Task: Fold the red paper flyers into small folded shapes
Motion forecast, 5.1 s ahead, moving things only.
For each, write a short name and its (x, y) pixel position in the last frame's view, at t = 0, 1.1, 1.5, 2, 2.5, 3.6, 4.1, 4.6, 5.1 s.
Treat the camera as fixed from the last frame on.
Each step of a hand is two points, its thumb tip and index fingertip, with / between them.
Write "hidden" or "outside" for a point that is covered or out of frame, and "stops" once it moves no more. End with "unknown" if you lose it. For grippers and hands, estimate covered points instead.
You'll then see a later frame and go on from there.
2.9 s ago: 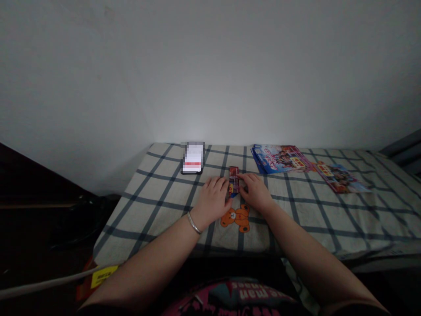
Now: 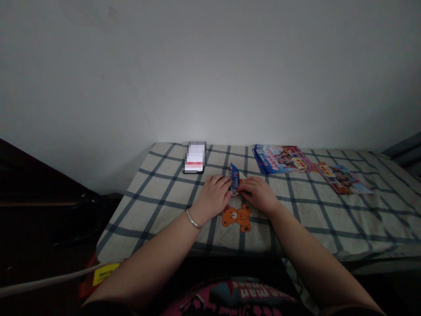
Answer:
left hand: (230, 192)/(233, 183) (228, 197)/(231, 199) (230, 199)/(233, 199) (231, 201)/(236, 197) (233, 201)/(240, 196) (230, 200)/(235, 193) (231, 199)/(236, 193) (233, 201)/(238, 193) (229, 200)/(231, 197)
right hand: (241, 192)/(237, 193) (236, 194)/(235, 194) (238, 192)/(238, 193) (240, 189)/(239, 189) (241, 187)/(238, 183) (240, 188)/(239, 171) stops

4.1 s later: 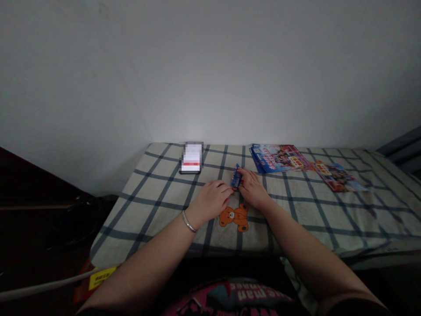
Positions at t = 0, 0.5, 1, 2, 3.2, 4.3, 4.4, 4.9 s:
folded red and blue paper flyer: (236, 179) (236, 179) (235, 180) (230, 180) (226, 178) (225, 184) stops
left hand: (229, 199)/(233, 193) (231, 201)/(235, 192) (226, 200)/(229, 196) (226, 199)/(227, 180) (225, 190)/(224, 168) (215, 180)/(224, 176) (215, 181)/(224, 177) (217, 182)/(224, 181)
right hand: (242, 186)/(237, 172) (239, 186)/(236, 171) (241, 186)/(237, 172) (236, 188)/(233, 171) (227, 186)/(227, 168) (234, 181)/(228, 177) (235, 182)/(228, 178) (237, 184)/(230, 182)

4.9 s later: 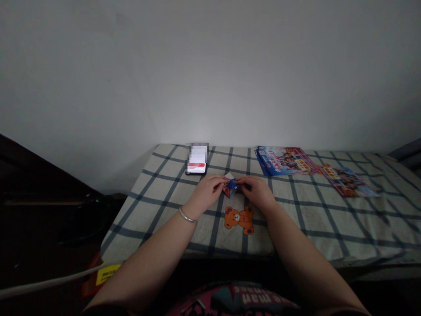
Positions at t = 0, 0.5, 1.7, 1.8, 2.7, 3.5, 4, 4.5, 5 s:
left hand: (222, 184)/(229, 182) (224, 187)/(230, 184) (231, 192)/(231, 180) (230, 192)/(231, 181) (230, 191)/(231, 181) (230, 191)/(233, 178) (230, 192)/(227, 178) (227, 193)/(225, 181) (221, 191)/(220, 188)
right hand: (242, 186)/(235, 184) (238, 187)/(235, 185) (235, 191)/(233, 182) (235, 191)/(233, 182) (236, 188)/(234, 184) (236, 189)/(234, 183) (238, 188)/(238, 187) (236, 184)/(230, 176) (236, 188)/(234, 183)

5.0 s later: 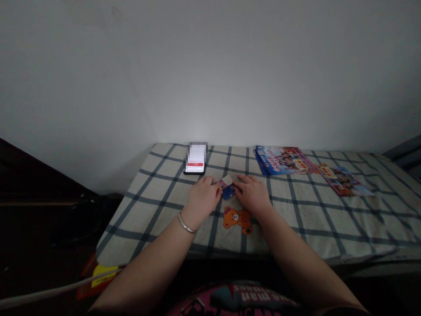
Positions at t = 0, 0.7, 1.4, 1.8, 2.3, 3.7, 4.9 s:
left hand: (220, 191)/(218, 188) (220, 190)/(218, 188) (221, 195)/(227, 189) (226, 198)/(228, 191) (226, 196)/(226, 195) (221, 189)/(220, 190) (225, 188)/(221, 190)
right hand: (235, 187)/(233, 183) (236, 189)/(232, 187) (234, 194)/(228, 190) (234, 191)/(232, 188) (235, 193)/(231, 188) (236, 189)/(235, 192) (237, 188)/(235, 190)

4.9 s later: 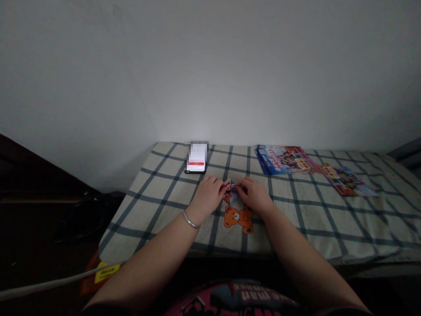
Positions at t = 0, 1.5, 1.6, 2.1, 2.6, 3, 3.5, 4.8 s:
left hand: (226, 187)/(222, 190) (232, 190)/(227, 193) (229, 191)/(227, 192) (226, 190)/(223, 190) (227, 187)/(225, 186) (226, 184)/(225, 186) (227, 185)/(230, 181) (232, 184)/(232, 181)
right hand: (237, 187)/(236, 189) (239, 185)/(240, 189) (240, 184)/(241, 188) (237, 181)/(238, 183) (237, 180)/(239, 183) (237, 180)/(239, 182) (238, 179)/(239, 181) (243, 188)/(236, 188)

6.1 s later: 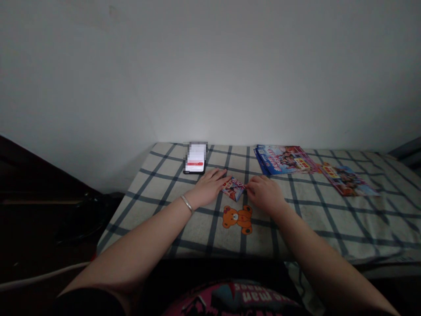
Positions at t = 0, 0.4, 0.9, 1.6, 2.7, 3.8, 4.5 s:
folded red and blue paper flyer: (232, 188) (230, 187) (229, 184) (232, 187) (231, 188) (230, 192) (234, 180)
right hand: (247, 189)/(246, 190) (234, 195)/(232, 191) (229, 192)/(227, 191) (233, 191)/(237, 193) (237, 185)/(237, 180) (236, 188)/(234, 181) (243, 182)/(242, 183)

